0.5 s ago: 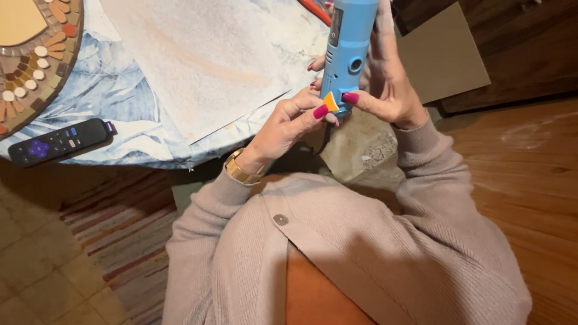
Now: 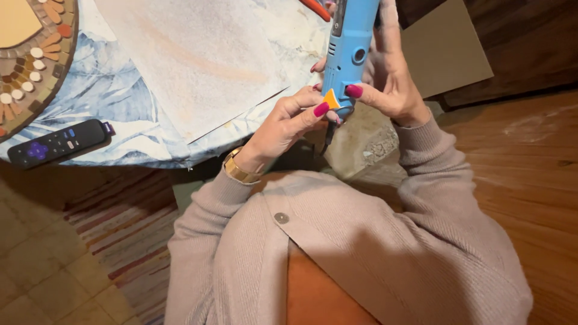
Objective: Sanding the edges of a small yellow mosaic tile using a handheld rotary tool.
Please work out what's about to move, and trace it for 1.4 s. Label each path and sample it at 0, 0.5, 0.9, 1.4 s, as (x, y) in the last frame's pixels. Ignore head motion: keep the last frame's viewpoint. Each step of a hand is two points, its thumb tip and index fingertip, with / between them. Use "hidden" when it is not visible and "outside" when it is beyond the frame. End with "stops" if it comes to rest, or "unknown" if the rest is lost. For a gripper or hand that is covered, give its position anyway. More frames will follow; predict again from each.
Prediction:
blue corded rotary tool: (352, 38) (352, 38) (395, 29) outside
small yellow mosaic tile: (331, 99) (334, 99) (338, 98) (292, 59)
left hand: (324, 109)/(334, 119) (326, 108)/(336, 117) (331, 110)/(343, 113) (289, 73)/(298, 61)
right hand: (345, 92)/outside (354, 93)/outside (385, 52)/outside outside

